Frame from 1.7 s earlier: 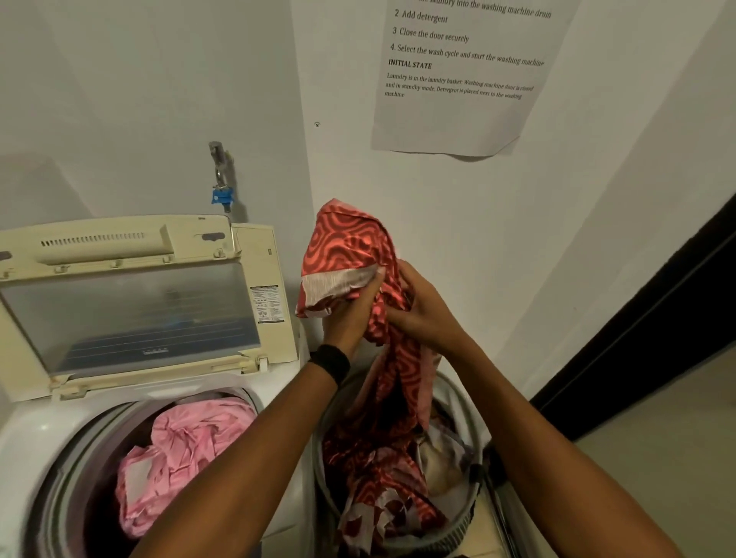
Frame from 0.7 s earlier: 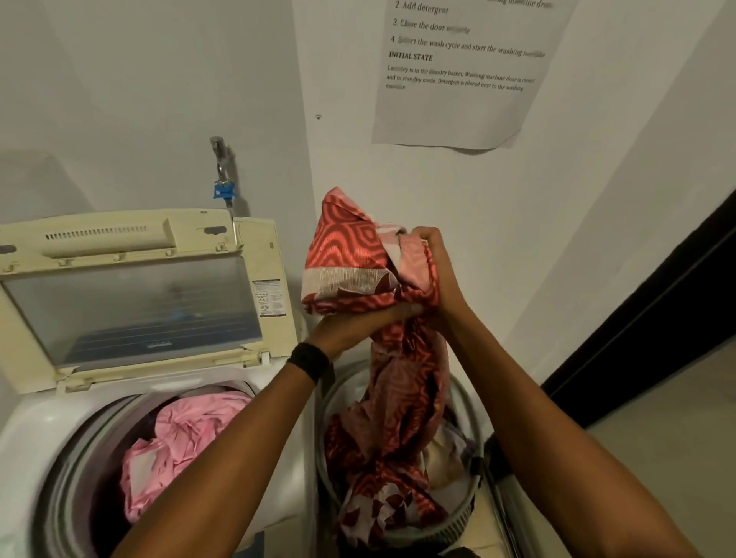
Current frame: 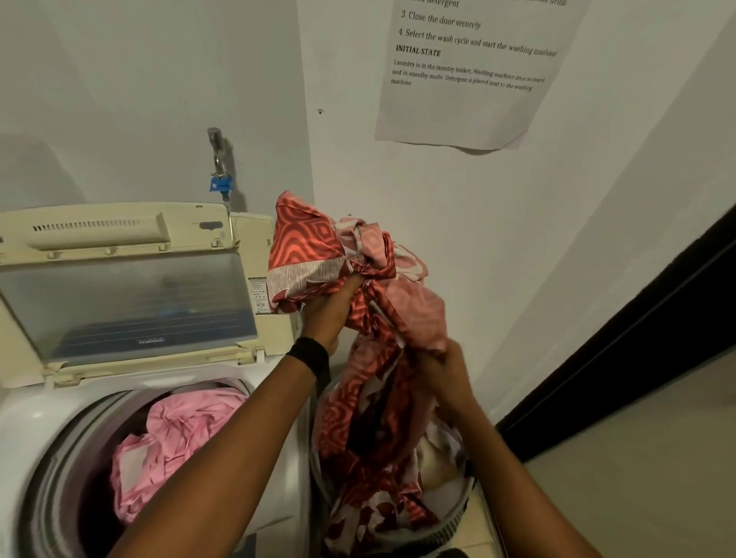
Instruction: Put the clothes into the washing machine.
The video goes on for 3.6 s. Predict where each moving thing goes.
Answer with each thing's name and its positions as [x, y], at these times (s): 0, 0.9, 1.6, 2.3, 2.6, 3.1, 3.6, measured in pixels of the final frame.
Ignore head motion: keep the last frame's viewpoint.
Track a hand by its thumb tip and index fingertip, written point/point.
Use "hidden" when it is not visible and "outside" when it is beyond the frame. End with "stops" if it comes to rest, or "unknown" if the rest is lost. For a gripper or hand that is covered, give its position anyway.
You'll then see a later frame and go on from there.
red patterned cloth: [370, 351] [378, 353] [405, 340] [383, 318] [410, 295] [398, 280] [357, 278]
left hand: [364, 271]/[350, 268] [385, 276]/[361, 269] [400, 313]/[384, 287] [387, 274]/[368, 264] [383, 291]/[372, 288] [416, 300]/[370, 265] [373, 298]/[340, 279]
right hand: [414, 349]/[409, 348] [386, 327]/[444, 280] [419, 269]/[442, 246] [372, 387]/[395, 337] [481, 263]/[475, 261] [416, 267]/[413, 254] [362, 293]/[366, 258]

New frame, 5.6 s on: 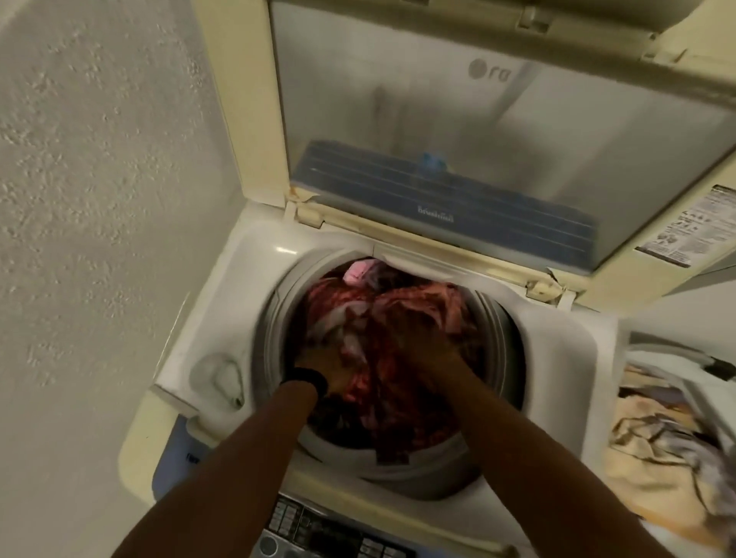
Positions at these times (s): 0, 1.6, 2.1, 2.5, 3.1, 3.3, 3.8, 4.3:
red patterned cloth: [383, 359] [384, 356] [422, 374] stops
yellow, purple and orange patterned sheet: [667, 460] [667, 460] [667, 460] [667, 460] [679, 472] [722, 503] outside outside
left hand: [359, 359]/[339, 332] [383, 346]/[383, 291] [530, 368]/[540, 316] outside outside outside outside outside
right hand: [393, 335]/[397, 312] [399, 346]/[413, 302] [558, 371]/[575, 333] outside outside outside outside outside

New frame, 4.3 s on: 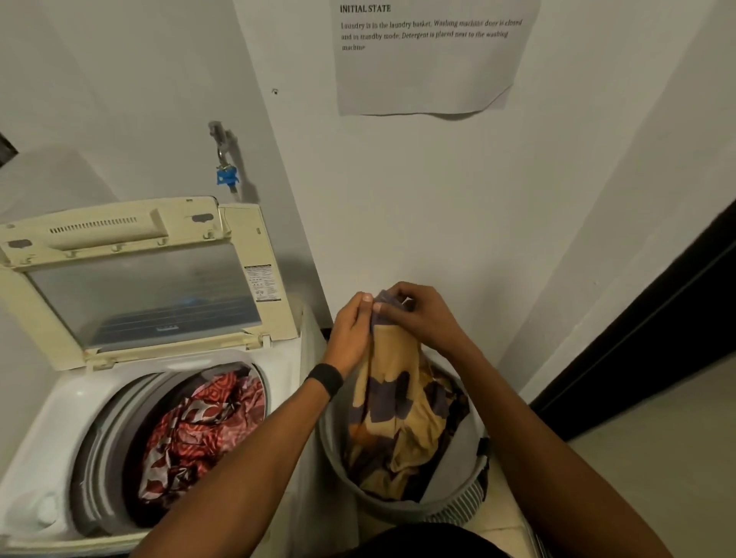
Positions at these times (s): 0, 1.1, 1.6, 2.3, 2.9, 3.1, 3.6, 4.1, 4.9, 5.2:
yellow, purple and orange patterned sheet: [394, 403] [388, 384] [384, 381] [374, 378] [380, 376] [377, 368] [381, 388] [385, 371] [380, 377] [361, 359]
left hand: [370, 297]/[382, 310] [339, 258]/[345, 285] [347, 254]/[343, 272] [319, 240]/[330, 265] [353, 251]/[346, 276] [327, 243]/[325, 265] [367, 256]/[363, 285] [371, 247]/[365, 274] [364, 246]/[371, 267] [329, 217]/[315, 235]
right hand: [376, 305]/[382, 308] [406, 308]/[408, 323] [387, 326]/[389, 332] [394, 330]/[399, 350] [387, 298]/[396, 318] [412, 313]/[419, 339] [382, 297]/[382, 316] [381, 263]/[384, 281] [375, 249]/[375, 270] [379, 331]/[386, 356]

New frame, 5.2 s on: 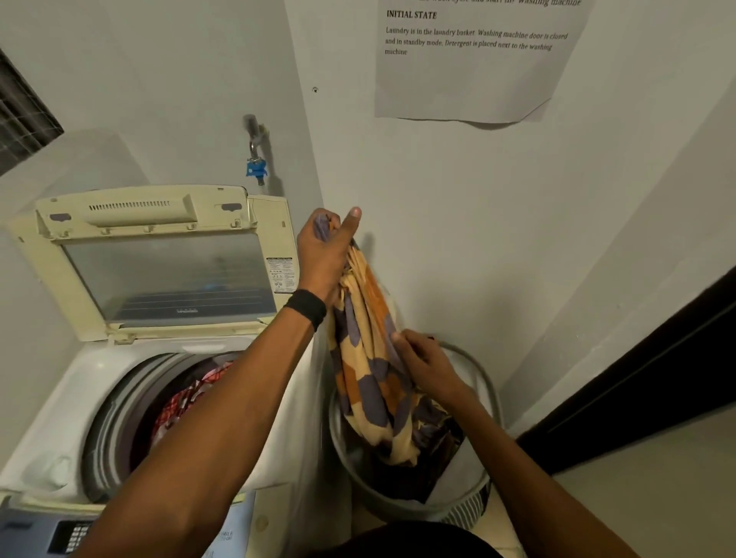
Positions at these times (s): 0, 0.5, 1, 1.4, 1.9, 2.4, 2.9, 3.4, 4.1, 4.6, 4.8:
yellow, purple and orange patterned sheet: [374, 359] [393, 363] [396, 345] [396, 363] [399, 353] [393, 363] [394, 354] [400, 354] [410, 355] [404, 347] [410, 355]
left hand: [356, 216]/[340, 232] [390, 236]/[395, 246] [363, 234]/[345, 242] [397, 230]/[396, 262] [354, 249]/[350, 245] [407, 247]/[396, 265] [358, 229]/[357, 240] [404, 216]/[398, 238] [426, 234]/[421, 230] [361, 236]/[363, 234] [393, 231]/[398, 217]
right hand: [393, 333]/[398, 358] [397, 231]/[395, 250] [458, 255]/[476, 285] [407, 245]/[421, 275] [448, 290]/[455, 300] [407, 248]/[398, 258] [450, 288]/[454, 309] [422, 234]/[425, 262] [413, 195]/[414, 232] [470, 259]/[476, 289] [424, 214]/[425, 240]

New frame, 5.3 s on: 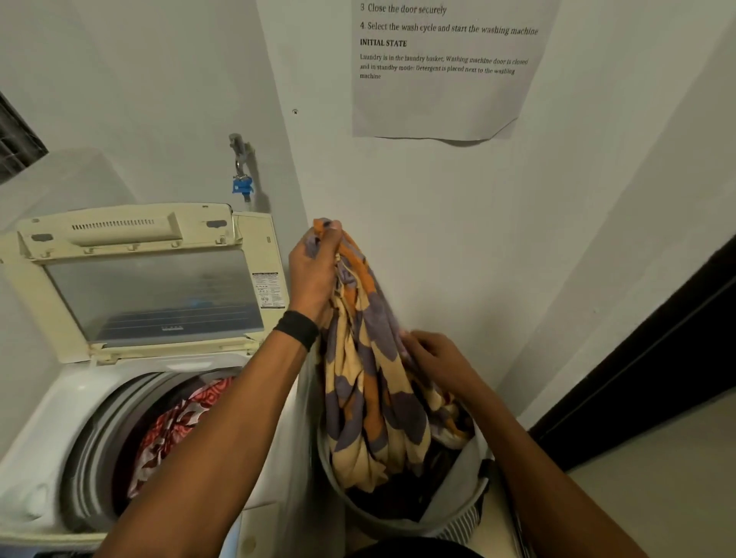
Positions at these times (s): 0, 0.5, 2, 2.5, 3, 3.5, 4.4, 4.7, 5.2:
yellow, purple and orange patterned sheet: [374, 368] [388, 364] [385, 359] [381, 371] [385, 344] [404, 346] [422, 289] stops
left hand: [337, 225]/[340, 233] [391, 253]/[390, 238] [369, 252]/[372, 247] [384, 260]/[380, 257] [365, 204]/[362, 190] [411, 297]/[395, 237] [404, 296]/[359, 233] [415, 276]/[389, 252] [396, 262]/[385, 245]
right hand: [400, 329]/[409, 360] [386, 205]/[401, 242] [401, 245]/[403, 250] [383, 290]/[399, 251] [387, 330]/[394, 305] [408, 280]/[413, 248] [441, 238]/[435, 213] [404, 278]/[416, 223] [418, 352]/[425, 338]

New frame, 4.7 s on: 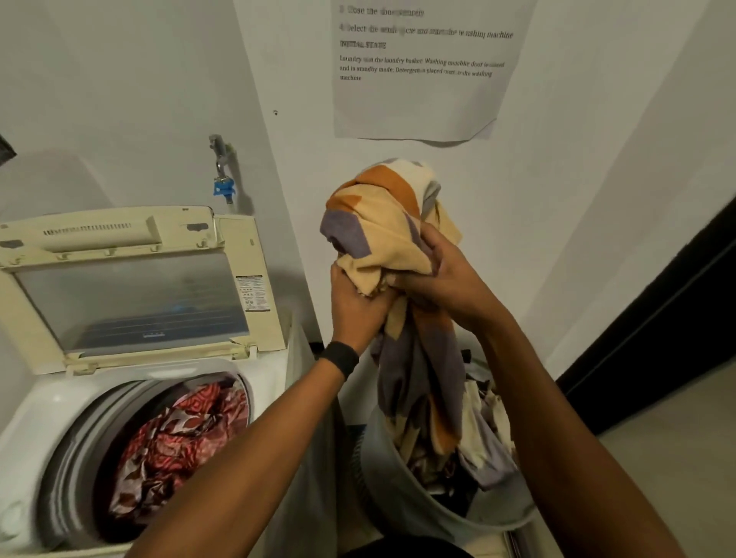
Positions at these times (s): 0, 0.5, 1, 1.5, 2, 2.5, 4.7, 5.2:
left hand: [398, 276]/[373, 253] [380, 262]/[368, 245] [420, 322]/[378, 255] [405, 280]/[361, 255] [391, 279]/[347, 241] [413, 297]/[387, 279] unknown
right hand: [387, 278]/[398, 223] [403, 351]/[411, 337] [439, 265]/[441, 250] [415, 370]/[435, 300] [453, 243]/[449, 221] [412, 254]/[407, 236] unknown

